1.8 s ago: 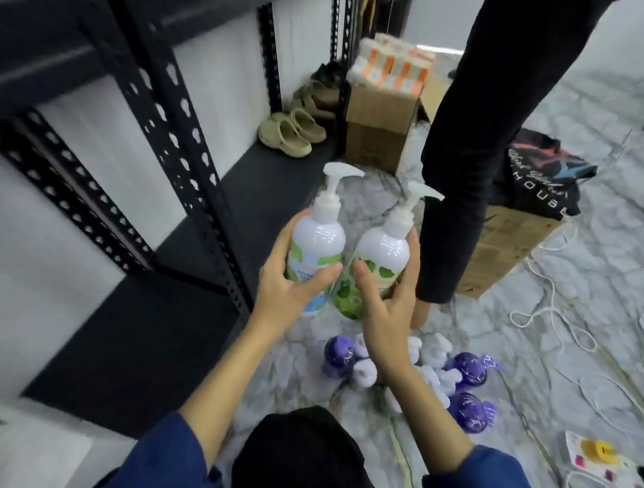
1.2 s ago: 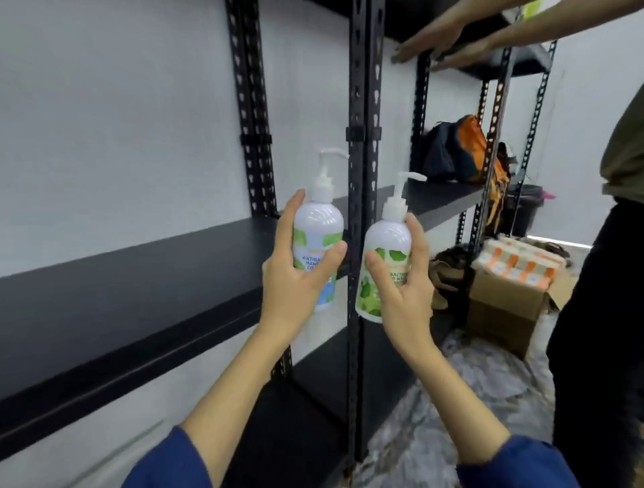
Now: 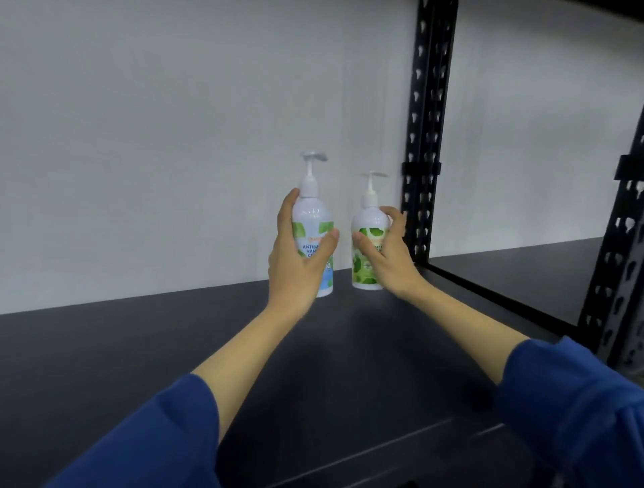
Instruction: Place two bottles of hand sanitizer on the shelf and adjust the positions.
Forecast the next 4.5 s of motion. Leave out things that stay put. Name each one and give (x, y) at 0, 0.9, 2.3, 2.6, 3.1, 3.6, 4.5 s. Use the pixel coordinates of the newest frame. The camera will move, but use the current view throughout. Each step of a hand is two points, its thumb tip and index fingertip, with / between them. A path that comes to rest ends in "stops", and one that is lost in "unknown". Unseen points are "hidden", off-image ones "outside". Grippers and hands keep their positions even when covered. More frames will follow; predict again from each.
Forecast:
white pump bottle with blue label: (313, 241) (312, 257) (309, 260) (290, 258) (292, 271) (286, 272) (273, 271)
white pump bottle with green label: (369, 244) (359, 261) stops
left hand: (334, 229)/(299, 189) (332, 246)/(299, 207) (329, 249)/(295, 211) (309, 248)/(278, 216) (312, 267)/(283, 232) (307, 288)/(276, 230) (292, 296)/(257, 227)
right hand: (356, 232)/(375, 210) (348, 287)/(368, 232) (365, 319)/(367, 277) (378, 351)/(375, 340) (380, 354)/(373, 340) (385, 357)/(370, 333) (384, 358)/(371, 333)

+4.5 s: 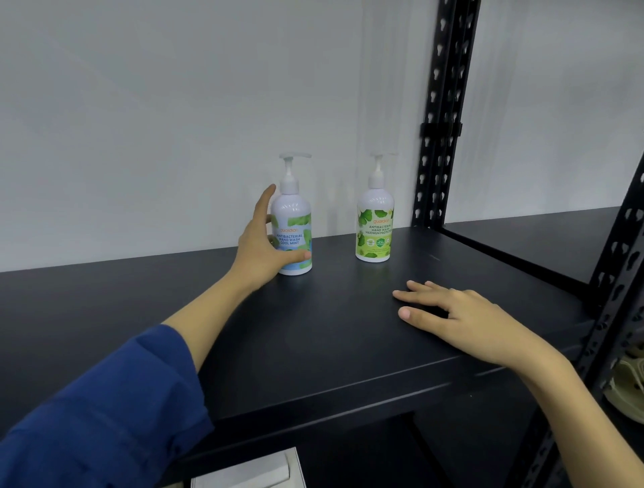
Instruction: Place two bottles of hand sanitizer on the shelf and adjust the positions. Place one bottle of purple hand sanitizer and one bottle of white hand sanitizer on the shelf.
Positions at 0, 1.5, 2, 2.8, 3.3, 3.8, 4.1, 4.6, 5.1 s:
left hand: (310, 253)/(276, 187) (307, 257)/(276, 189) (304, 243)/(262, 182) outside outside outside outside outside outside
right hand: (397, 308)/(384, 287) (397, 308)/(384, 287) (395, 305)/(385, 288) outside outside outside outside outside outside

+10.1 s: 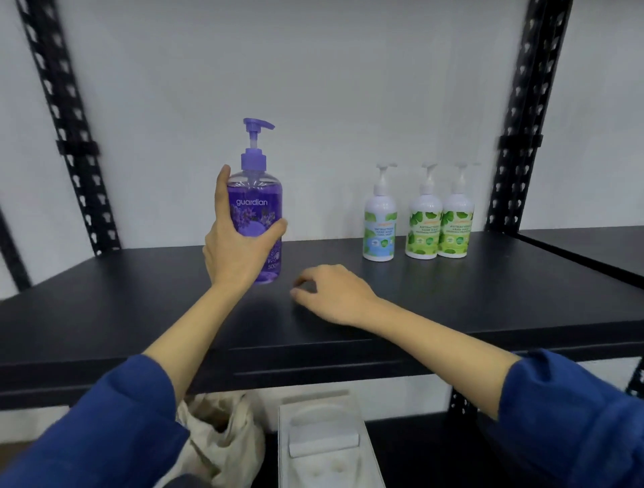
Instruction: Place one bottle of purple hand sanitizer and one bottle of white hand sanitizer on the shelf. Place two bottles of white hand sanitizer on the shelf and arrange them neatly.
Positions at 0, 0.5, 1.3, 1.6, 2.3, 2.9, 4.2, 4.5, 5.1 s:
purple pump bottle: (255, 221) (137, 230) (185, 230) (187, 228) (187, 228) (188, 228) (193, 226) stops
left hand: (285, 219)/(225, 169) (160, 223)/(87, 177) (206, 263)/(145, 190) (203, 259)/(149, 190) (203, 260)/(154, 187) (202, 259)/(157, 188) (183, 249)/(180, 234) (283, 294)/(289, 286) outside
right hand: (290, 287)/(293, 281) (204, 317)/(214, 294) (203, 318)/(212, 295) (203, 318)/(210, 294) (202, 318)/(209, 294) (202, 318)/(210, 295) (216, 309)/(228, 295) (323, 347)/(332, 345) outside

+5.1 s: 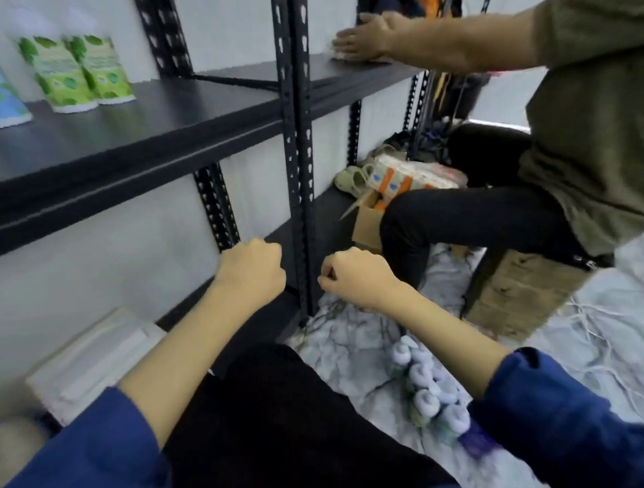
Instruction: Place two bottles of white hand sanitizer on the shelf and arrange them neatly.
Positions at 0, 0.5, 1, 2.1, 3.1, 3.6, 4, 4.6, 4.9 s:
white pump bottle with green label: (424, 408) (424, 408) (424, 408) (435, 399) (367, 178) (99, 77) outside outside outside
white pump bottle with blue label: (451, 423) (451, 423) (451, 423) (464, 418) (415, 204) (230, 97) (8, 40) outside outside
left hand: (270, 260)/(270, 260) (383, 300)/(381, 298) (410, 412)/(428, 394) (437, 416)/(445, 393) (376, 168)/(360, 131) (110, 41)/outside outside outside outside
right hand: (318, 273)/(327, 277) (435, 392)/(434, 397) (447, 435)/(468, 424) (445, 409)/(466, 409) (415, 187)/(442, 163) (217, 71)/(239, 30) outside outside outside

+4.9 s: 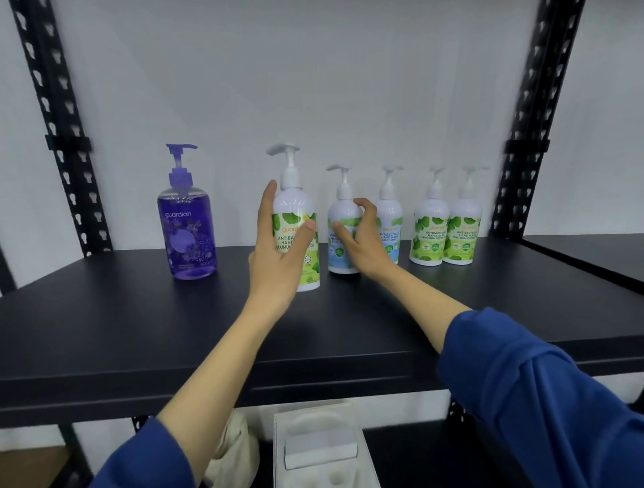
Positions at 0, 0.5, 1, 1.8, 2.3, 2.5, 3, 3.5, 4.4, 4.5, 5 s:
white pump bottle with green label: (296, 235) (301, 237) (300, 238) (304, 239) (317, 230) (379, 220) (479, 235) (474, 242) (489, 241) (488, 241) (484, 238)
left hand: (308, 222)/(274, 181) (313, 224)/(283, 181) (314, 224)/(283, 181) (316, 225)/(286, 182) (326, 214)/(295, 181) (389, 202)/(358, 171) (496, 227)/(471, 195) (493, 269)/(465, 207) (501, 273)/(483, 206) (500, 273)/(481, 206) (498, 263)/(476, 205)
right hand: (334, 223)/(352, 202) (331, 243)/(353, 203) (344, 240)/(363, 202) (341, 235)/(363, 200) (409, 266)/(410, 261) (501, 293)/(498, 285) (533, 303)/(517, 284) (531, 301)/(516, 283) (562, 307)/(533, 303) (573, 309)/(544, 307) (579, 310)/(548, 308)

